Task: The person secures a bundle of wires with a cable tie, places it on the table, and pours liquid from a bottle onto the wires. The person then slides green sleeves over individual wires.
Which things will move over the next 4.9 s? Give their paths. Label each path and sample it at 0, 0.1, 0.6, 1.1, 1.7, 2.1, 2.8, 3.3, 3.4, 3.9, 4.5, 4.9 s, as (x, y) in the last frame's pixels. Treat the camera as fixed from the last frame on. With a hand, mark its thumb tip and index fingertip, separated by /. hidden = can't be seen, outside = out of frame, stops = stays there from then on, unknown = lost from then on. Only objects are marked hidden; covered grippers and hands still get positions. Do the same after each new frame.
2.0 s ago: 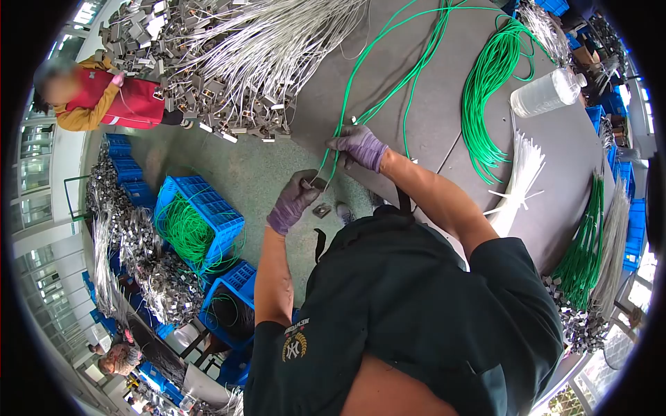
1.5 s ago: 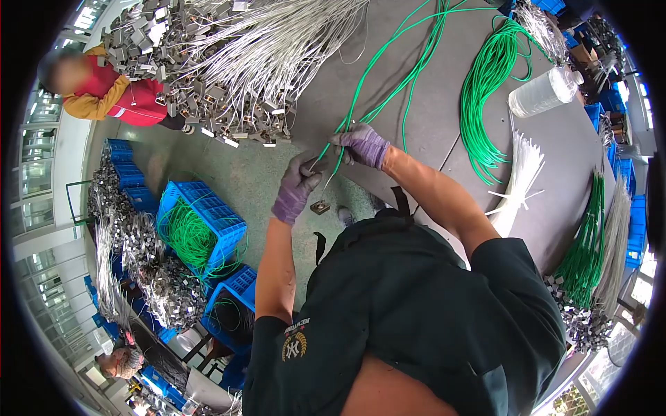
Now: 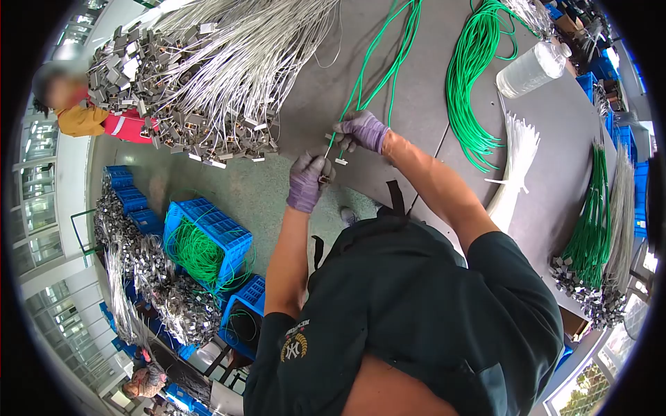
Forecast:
green-sleeved wires with metal ends: (357, 83) (356, 84) (365, 71) stops
small bunch of green sleeves: hidden hidden hidden hidden hidden (467, 85) (465, 73) (437, 61) (435, 60) (429, 65) (423, 72) (405, 69)
left hand: (317, 158)/(322, 151) (319, 155)/(324, 148) (341, 147)/(321, 119) (342, 160)/(341, 143) (314, 209)/(309, 200) (314, 211)/(309, 203) (312, 215)/(307, 208) (365, 136)/(365, 127) (371, 133)/(370, 126) (358, 145)/(360, 142) (350, 138)/(350, 134) (340, 141)/(337, 133)
right hand: (334, 124)/(337, 129) (333, 125)/(336, 132) (350, 125)/(352, 127) (469, 98)/(476, 99) (471, 126)/(475, 126) (453, 115)/(459, 116) (449, 94)/(449, 96) (387, 93)/(389, 99) (380, 92)/(381, 98) (358, 128)/(359, 130) (355, 156)/(354, 156) (350, 145)/(351, 144)

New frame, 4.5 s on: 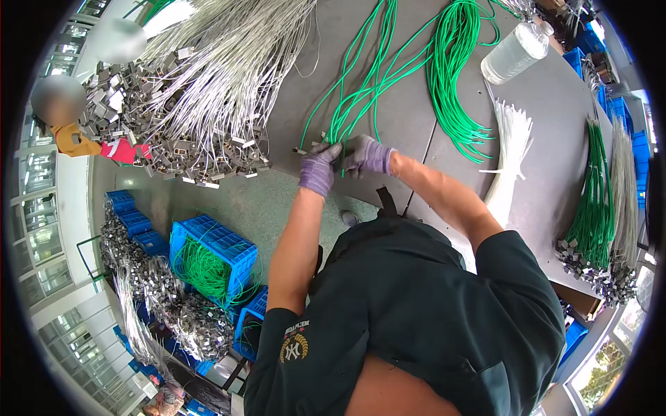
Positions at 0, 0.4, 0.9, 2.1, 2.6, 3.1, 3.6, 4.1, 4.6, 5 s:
small bunch of green sleeves: (402, 71) (383, 70) (390, 74) (365, 63) (353, 58) (334, 101) (334, 101) (333, 102) (328, 104) (324, 107)
bare silver wires with metal ends: hidden hidden (222, 103) (244, 188) (265, 208) (254, 217) (263, 231) (265, 208) (267, 213) (264, 215)
left hand: (336, 145)/(336, 142) (325, 151)/(322, 143) (220, 163)/(209, 160) (259, 287)/(252, 276) (280, 346)/(278, 347) (273, 289)/(274, 285) (281, 300)/(283, 295) (289, 295)/(292, 294) stops
right hand: (342, 164)/(342, 164) (337, 152)/(338, 151) (348, 161)/(347, 153) (264, 106)/(264, 110) (247, 99)/(246, 101) (246, 176)/(245, 175) (250, 201)/(250, 201) (246, 130)/(247, 133) (244, 127)/(244, 129) (242, 127)/(242, 131)

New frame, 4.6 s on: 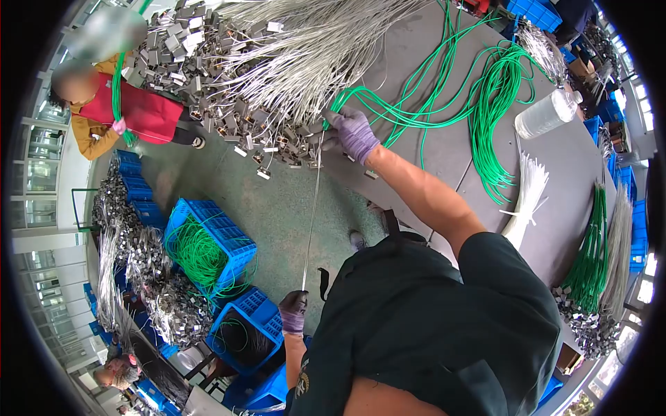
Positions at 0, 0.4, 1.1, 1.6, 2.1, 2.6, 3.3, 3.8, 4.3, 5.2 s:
small bunch of green sleeves: (408, 118) (407, 118) (404, 112) (402, 112) (390, 104) (390, 84) (395, 66) (388, 80) (396, 104) (370, 105)
bare silver wires with metal ends: (315, 203) (313, 204) (312, 209) (313, 210) (312, 223) (309, 228) (313, 215) (313, 216) (306, 237) (294, 235)
left hand: (303, 295)/(305, 294) (302, 294)/(305, 293) (302, 295)/(305, 296) (301, 297)/(304, 297) (304, 280)/(308, 282) (303, 258)/(305, 260) (307, 256)/(312, 256) (304, 258)/(309, 258) (303, 272)/(306, 272) (295, 270)/(299, 271)
right hand: (327, 112)/(322, 116) (328, 112)/(323, 116) (318, 126)/(314, 128) (316, 133)/(313, 139) (316, 179)/(312, 182) (325, 174)/(326, 180) (341, 150)/(343, 157) (343, 132)/(346, 137) (322, 179)/(322, 181) (301, 163)/(303, 168)

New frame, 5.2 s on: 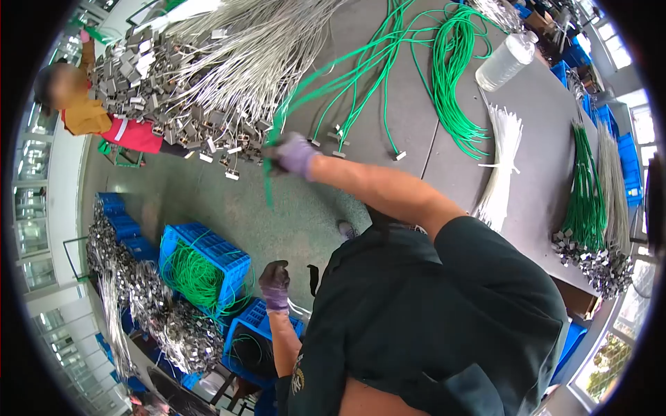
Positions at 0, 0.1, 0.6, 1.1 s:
small bunch of green sleeves: (317, 83) (281, 69) (290, 68) (366, 50)
bare silver wires with metal ends: (273, 229) (251, 237) (300, 203) (333, 150)
left hand: (280, 264)/(286, 265) (272, 262)/(278, 262) (300, 224)/(304, 225) (320, 185)/(324, 188)
right hand: (261, 153)/(266, 159) (221, 162)/(228, 167) (300, 127)/(301, 136) (355, 70)/(356, 75)

